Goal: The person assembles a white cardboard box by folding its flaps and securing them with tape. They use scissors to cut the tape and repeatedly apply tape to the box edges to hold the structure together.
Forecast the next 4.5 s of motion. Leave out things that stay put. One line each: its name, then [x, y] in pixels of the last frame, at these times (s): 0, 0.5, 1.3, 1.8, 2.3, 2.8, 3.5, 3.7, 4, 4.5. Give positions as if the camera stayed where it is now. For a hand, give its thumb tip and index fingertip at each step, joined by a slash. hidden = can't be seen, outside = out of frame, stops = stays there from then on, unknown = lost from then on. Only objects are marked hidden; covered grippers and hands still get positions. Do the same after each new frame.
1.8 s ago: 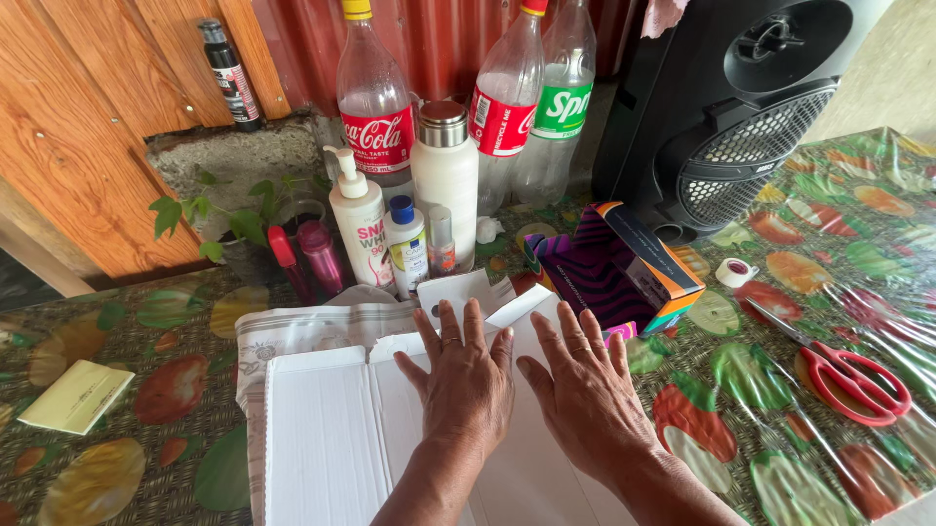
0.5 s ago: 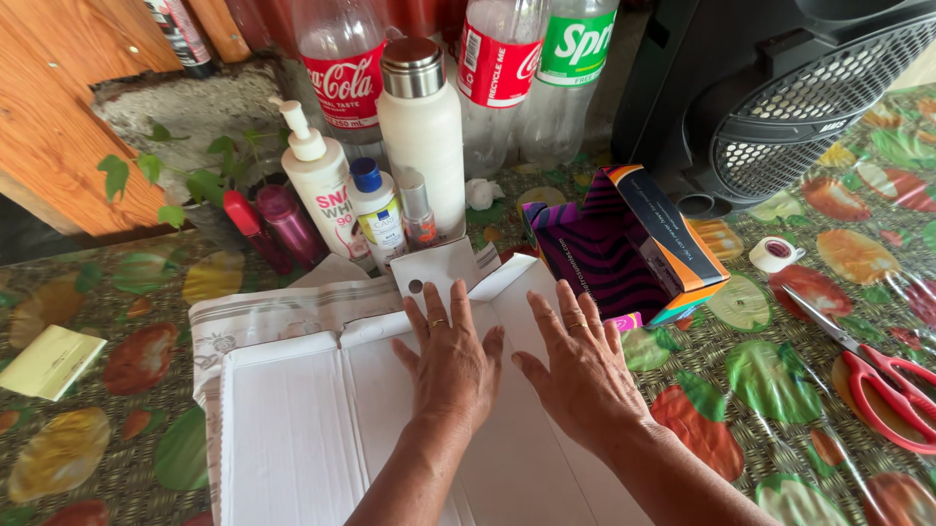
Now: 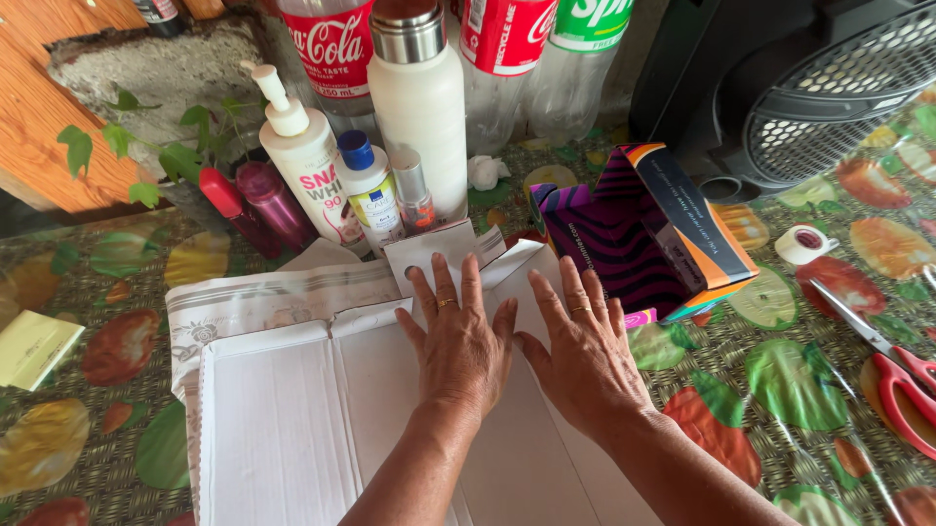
colorful Metrosunnies box: [646, 237] [646, 237] [646, 237] [648, 234] [663, 224] [678, 210] [686, 199] [679, 194] [672, 197] [688, 204]
left hand: [510, 302]/[465, 257] [512, 308]/[470, 255] [592, 239]/[567, 193] [589, 269]/[584, 268] [582, 248]/[603, 214] [613, 199]/[584, 128] [703, 174]/[561, 150] [708, 156]/[575, 174] [703, 159]/[616, 160] [699, 152]/[641, 158]
right hand: [519, 338]/[534, 266] [527, 337]/[534, 268] [639, 253]/[667, 197] [692, 274]/[728, 210] [729, 269]/[753, 203] [749, 258]/[769, 170] [743, 235]/[777, 192] [734, 244]/[758, 193] [760, 207]/[723, 183] [743, 218]/[726, 203]

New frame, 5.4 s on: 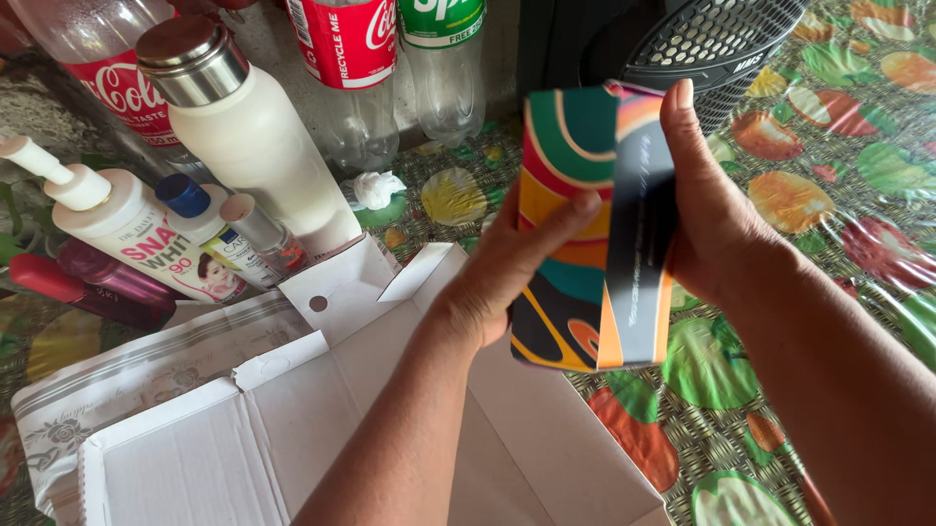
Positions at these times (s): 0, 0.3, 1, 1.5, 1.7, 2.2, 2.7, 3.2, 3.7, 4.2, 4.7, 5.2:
colorful Metrosunnies box: [597, 231] [602, 240] [589, 251] [588, 249] [594, 245] [569, 213] [521, 201] [528, 194] [520, 196] [545, 203] [542, 214] [527, 227]
left hand: [588, 204]/[580, 173] [586, 213]/[576, 175] [488, 178]/[569, 210] [512, 180]/[572, 203] [576, 204]/[583, 187] [566, 188]/[552, 156] [501, 167]/[500, 163] [509, 182]/[500, 156] [550, 176]/[503, 154] [546, 195]/[512, 162] [557, 260]/[501, 195] [490, 253]/[488, 193]
right hand: [683, 89]/[603, 140] [660, 92]/[608, 130] [636, 111]/[621, 105] [597, 107]/[602, 94] [601, 97]/[604, 95] [588, 128]/[557, 138] [561, 222]/[542, 163] [572, 207]/[550, 150] [580, 183]/[539, 176] [581, 198]/[540, 199] [599, 206]/[592, 221] [544, 232]/[571, 179]

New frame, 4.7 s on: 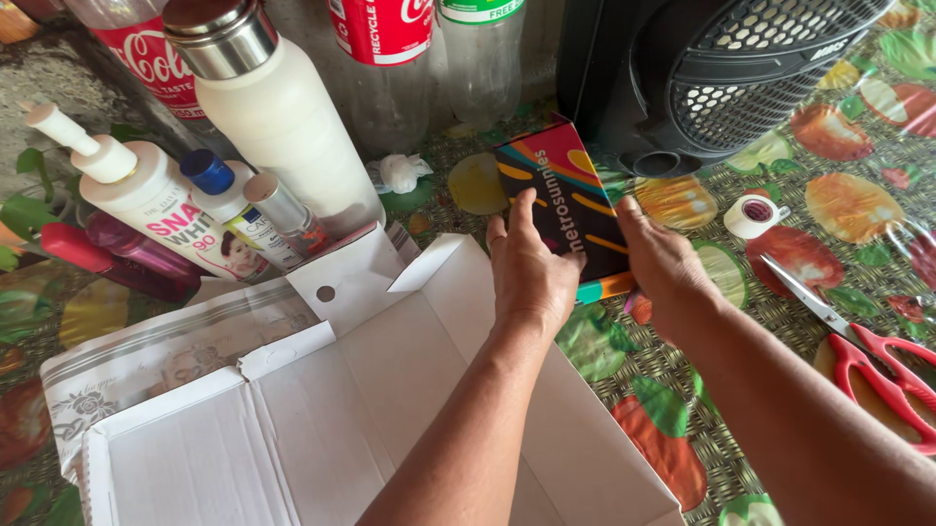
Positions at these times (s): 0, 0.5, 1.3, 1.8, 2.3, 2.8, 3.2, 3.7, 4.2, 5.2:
white cardboard box: [431, 449] [431, 449] [388, 489] [411, 455] [398, 462] [398, 446] [389, 447] [395, 437] [407, 425] [418, 438]
colorful Metrosunnies box: [567, 207] [551, 229] stops
left hand: [581, 257]/[526, 186] [512, 246]/[514, 184] [308, 391]/[275, 329] [325, 357]/[300, 291] [327, 326]/[304, 255] [323, 320]/[337, 279] [353, 313]/[369, 291] [375, 257]/[381, 267] [385, 256]/[395, 265] [391, 268]/[408, 283]
right hand: [628, 203]/[618, 218] [570, 227]/[602, 172] [524, 324]/[527, 260] [537, 308]/[544, 241] [522, 318]/[545, 232] [499, 301]/[503, 225] [459, 294]/[460, 225] [459, 294]/[449, 227] [449, 278]/[454, 228] [456, 265]/[460, 260]

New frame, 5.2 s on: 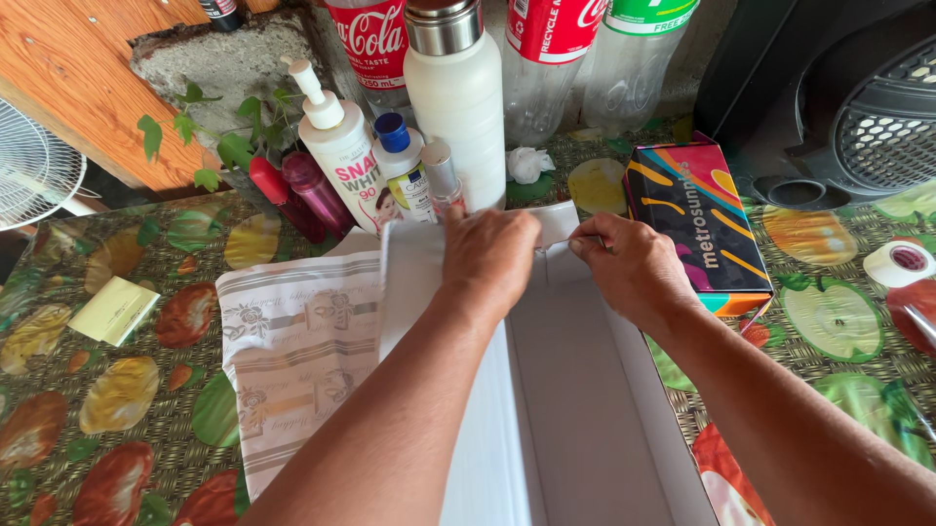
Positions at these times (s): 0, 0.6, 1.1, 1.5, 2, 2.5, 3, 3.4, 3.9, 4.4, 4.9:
white cardboard box: [524, 397] [522, 405] [523, 408] [523, 407] [520, 409] [503, 420] [501, 419] [509, 413] [516, 414] stops
left hand: [513, 239]/[526, 256] [520, 261]/[532, 264] [519, 252]/[532, 262] [538, 259]/[538, 255] [514, 264]/[513, 255] [464, 297]/[467, 282] [426, 301]/[431, 290] [477, 267]/[489, 269] [493, 271]/[500, 275] [507, 265]/[505, 268] [502, 264]/[506, 268]
right hand: [578, 246]/[579, 243] [571, 252]/[576, 247] [572, 253]/[576, 245] [574, 254]/[579, 249] [579, 257]/[581, 250] [594, 264]/[602, 225] [608, 304]/[611, 286] [587, 261]/[589, 231] [569, 267]/[592, 255] [568, 257]/[580, 250] [570, 261]/[576, 253]

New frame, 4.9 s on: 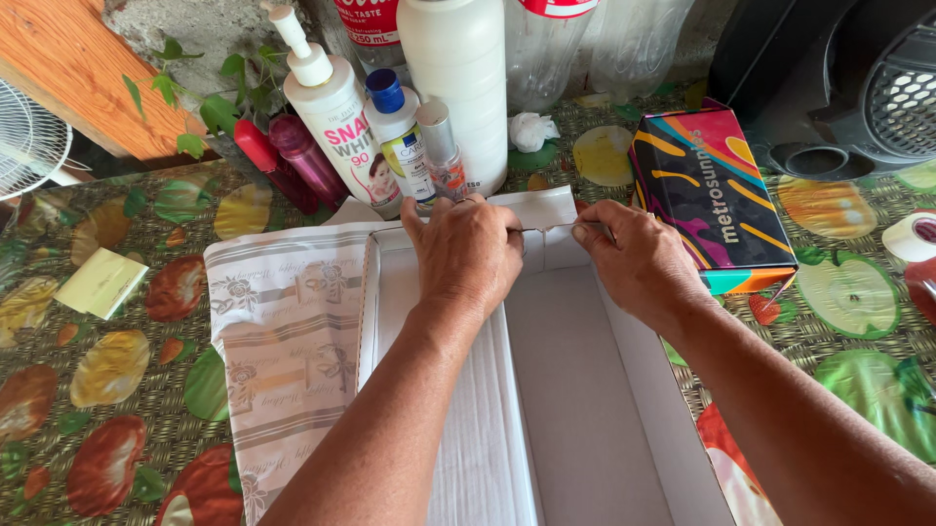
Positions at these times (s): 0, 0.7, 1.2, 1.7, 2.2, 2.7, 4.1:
left hand: [507, 236]/[511, 240] [523, 241]/[516, 235] [527, 250]/[522, 243] [503, 158]/[491, 157] [490, 195]/[492, 176] [517, 202]/[493, 198] [506, 243]/[532, 234]
right hand: [578, 233]/[584, 225] [579, 230]/[586, 213] [547, 252]/[545, 236] [554, 238]/[549, 227] [562, 244]/[555, 234] [570, 249]/[565, 238] [561, 264]/[557, 250]

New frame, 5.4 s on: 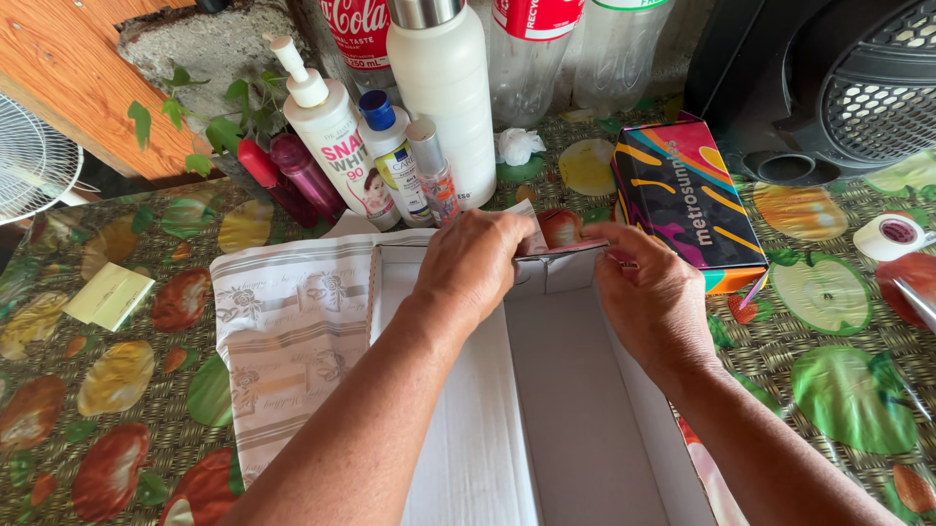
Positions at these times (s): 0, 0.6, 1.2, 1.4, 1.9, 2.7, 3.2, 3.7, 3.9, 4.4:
left hand: [502, 253]/[520, 250] [521, 284]/[516, 256] [542, 273]/[534, 265] [541, 275]/[531, 266] [526, 261]/[530, 275] [531, 255]/[536, 265] [538, 271]/[535, 269] [524, 254]/[534, 263] [524, 254]/[535, 265] [544, 289]/[533, 267]
right hand: [601, 261]/[593, 231] [590, 258]/[587, 241] [594, 268]/[588, 240] [606, 265]/[599, 250] [586, 261]/[587, 244] [572, 266]/[570, 240] [567, 265]/[565, 241] [565, 262]/[570, 242] [566, 269]/[564, 244] [573, 293]/[585, 221]

